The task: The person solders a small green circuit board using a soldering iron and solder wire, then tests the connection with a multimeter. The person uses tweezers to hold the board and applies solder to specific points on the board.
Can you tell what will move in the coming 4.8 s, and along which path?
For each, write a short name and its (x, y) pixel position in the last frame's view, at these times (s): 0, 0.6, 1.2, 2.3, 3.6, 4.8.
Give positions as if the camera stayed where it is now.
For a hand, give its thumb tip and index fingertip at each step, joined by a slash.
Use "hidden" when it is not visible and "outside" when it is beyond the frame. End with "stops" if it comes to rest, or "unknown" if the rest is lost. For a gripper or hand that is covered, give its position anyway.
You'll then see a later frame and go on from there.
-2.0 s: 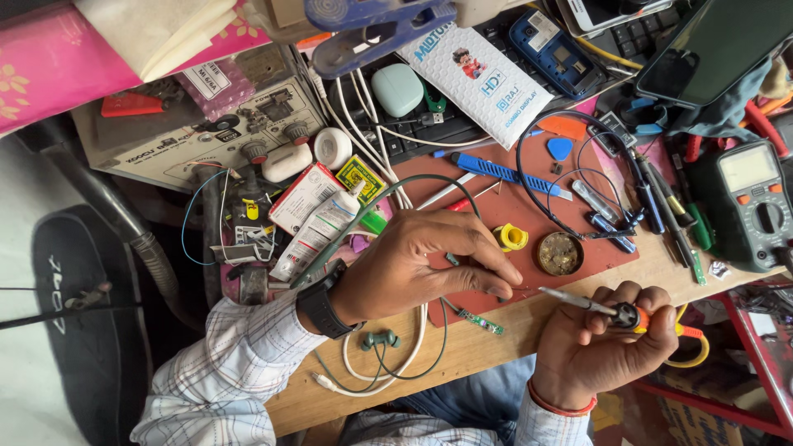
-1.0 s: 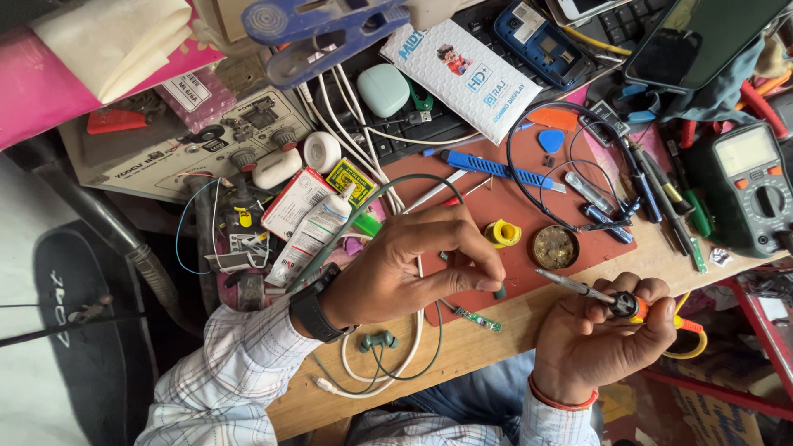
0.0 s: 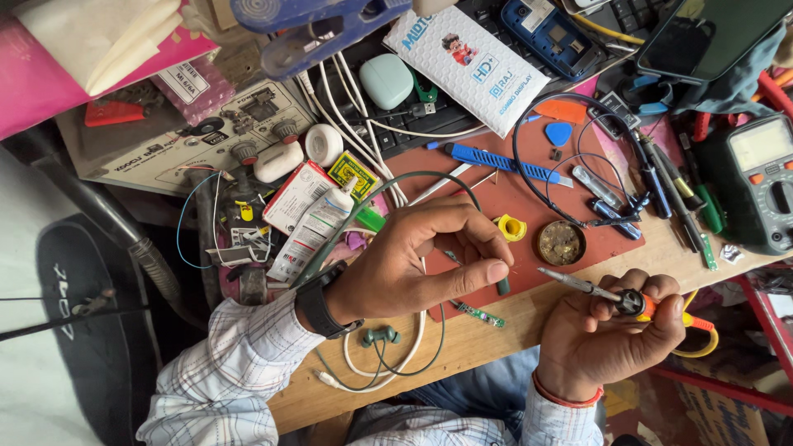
orange-handled soldering iron: (631, 302) (651, 305) (673, 298) (677, 290) (677, 290) (686, 285)
short thin wire: (512, 268) (535, 255) (565, 248) (585, 239) (586, 239) (595, 236)
left hand: (496, 275)/(500, 263) (521, 264)/(533, 249) (552, 257)/(556, 243) (569, 249)/(572, 236) (571, 250)/(573, 234) (579, 246)/(577, 233)
right hand: (685, 301)/(642, 306) (703, 313)/(667, 306) (718, 293)/(681, 298) (734, 291)/(696, 301) (734, 290)/(696, 300) (750, 283)/(713, 289)

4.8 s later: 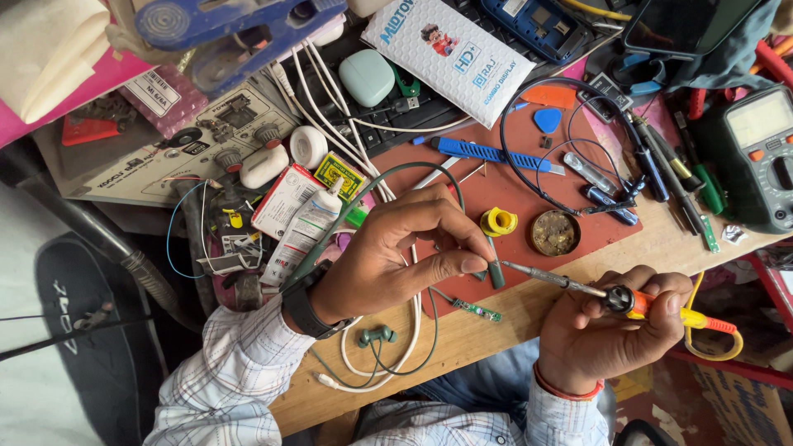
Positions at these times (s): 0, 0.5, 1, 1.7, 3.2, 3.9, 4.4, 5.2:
left hand: (478, 272)/(477, 258) (481, 274)/(482, 257) (482, 273)/(486, 255) (483, 271)/(485, 257) (478, 253)/(486, 244) stops

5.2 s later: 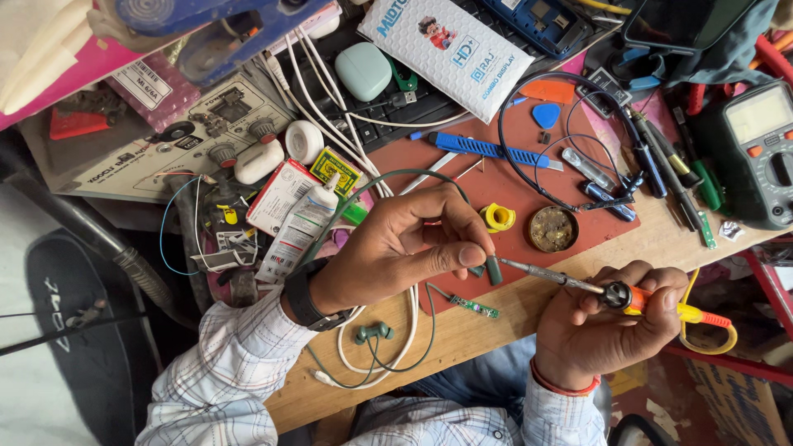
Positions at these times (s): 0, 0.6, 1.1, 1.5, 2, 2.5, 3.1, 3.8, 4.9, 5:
orange-handled soldering iron: (616, 295) (616, 296) (617, 295) (621, 297) (616, 296) (616, 295) (615, 294) (628, 297) (643, 347) (641, 346)
small green circuit board: (475, 306) (475, 306) (475, 306) (475, 306) (475, 306) (475, 306) (475, 306) (475, 306) (458, 311) (463, 313)
left hand: (473, 258)/(482, 248) (472, 260)/(481, 250) (471, 260)/(479, 250) (468, 258)/(476, 247) (474, 259)/(482, 248) (474, 260)/(481, 247) (473, 257)/(481, 247) (472, 262)/(475, 251) (461, 331)/(472, 313) (458, 328)/(468, 315)
right hand: (678, 293)/(640, 300) (676, 295)/(641, 299) (677, 294)/(641, 299) (678, 296)/(640, 301) (678, 292)/(640, 298) (673, 295)/(639, 298) (675, 291)/(637, 297) (693, 312)/(652, 298) (693, 356)/(658, 351) (691, 352)/(656, 347)

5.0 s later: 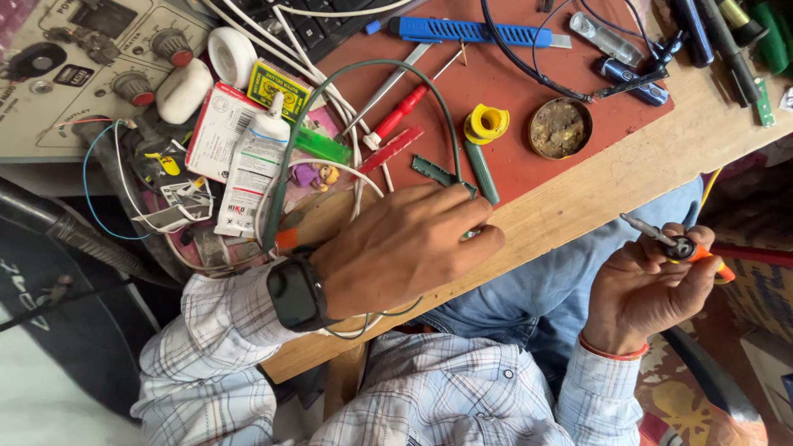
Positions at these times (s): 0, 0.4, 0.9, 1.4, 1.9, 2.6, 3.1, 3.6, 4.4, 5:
red-handled screwdriver: (399, 114) (399, 114) (399, 114) (399, 114) (399, 114) (379, 95) (670, 140) (619, 146) (654, 173) (663, 160)
small green circuit board: (471, 233) (494, 230) (494, 220) (494, 213) (473, 204) (475, 182) (496, 165) (512, 171) (513, 155) (503, 149)
left hand: (466, 250)/(476, 234) (457, 246)/(466, 232) (450, 236)/(470, 215) (441, 231)/(477, 202) (442, 228)/(450, 209) (440, 223)/(456, 184) (460, 203)/(479, 167) (463, 203)/(491, 168) (462, 198)/(495, 158) (460, 190)/(485, 153)
right hand: (743, 249)/(699, 247) (743, 235)/(711, 238) outside outside (776, 54)/outside (388, 108)/(361, 56) (684, 136)/(718, 102) (602, 148)/(654, 113) (621, 149)/(709, 133) (636, 129)/(745, 130)

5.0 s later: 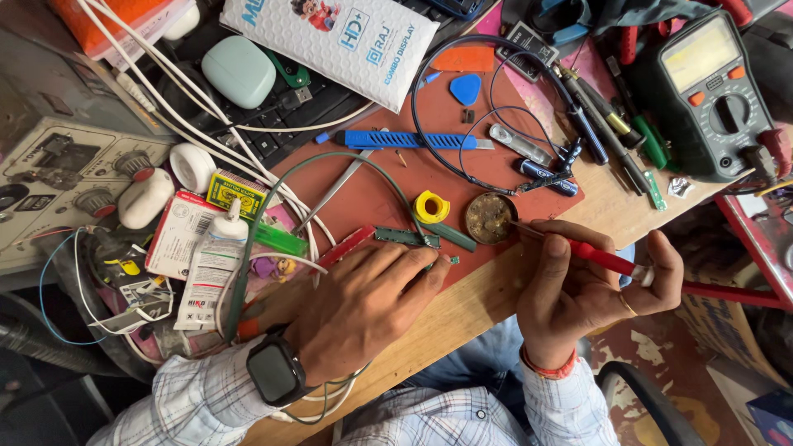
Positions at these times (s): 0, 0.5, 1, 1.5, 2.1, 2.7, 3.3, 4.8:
red-handled screwdriver: (592, 254) (590, 251) (599, 244) (608, 248) (528, 297) (528, 305) (524, 301) (535, 301)
right hand: (565, 234)/(646, 243) (562, 230)/(646, 238) (568, 224)/(650, 224) (562, 243)/(635, 242) (501, 287)/(549, 305) (498, 290)/(530, 317) (496, 288)/(529, 314) (504, 279)/(536, 290)

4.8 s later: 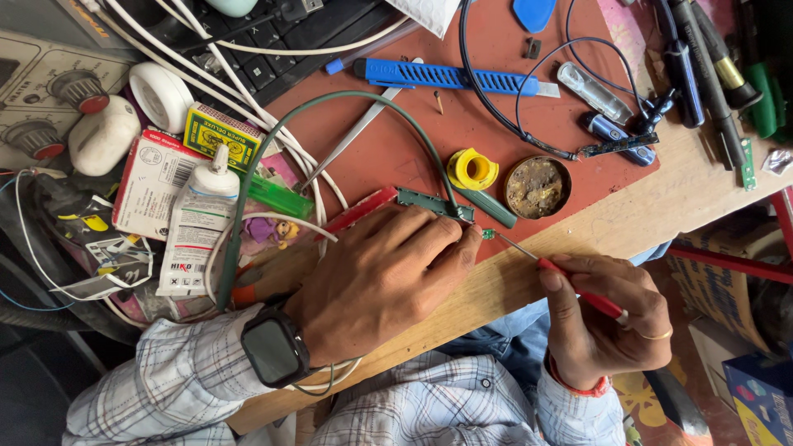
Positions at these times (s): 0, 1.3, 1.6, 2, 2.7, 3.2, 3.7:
red-handled screwdriver: (580, 289) (652, 254) (608, 280) (588, 279) (574, 275) stops
right hand: (550, 265)/(590, 281) (609, 233)/(665, 257) (572, 257)/(632, 272) (549, 264)/(598, 284) (548, 265)/(587, 295) (550, 267)/(596, 295) (551, 269)/(597, 295)

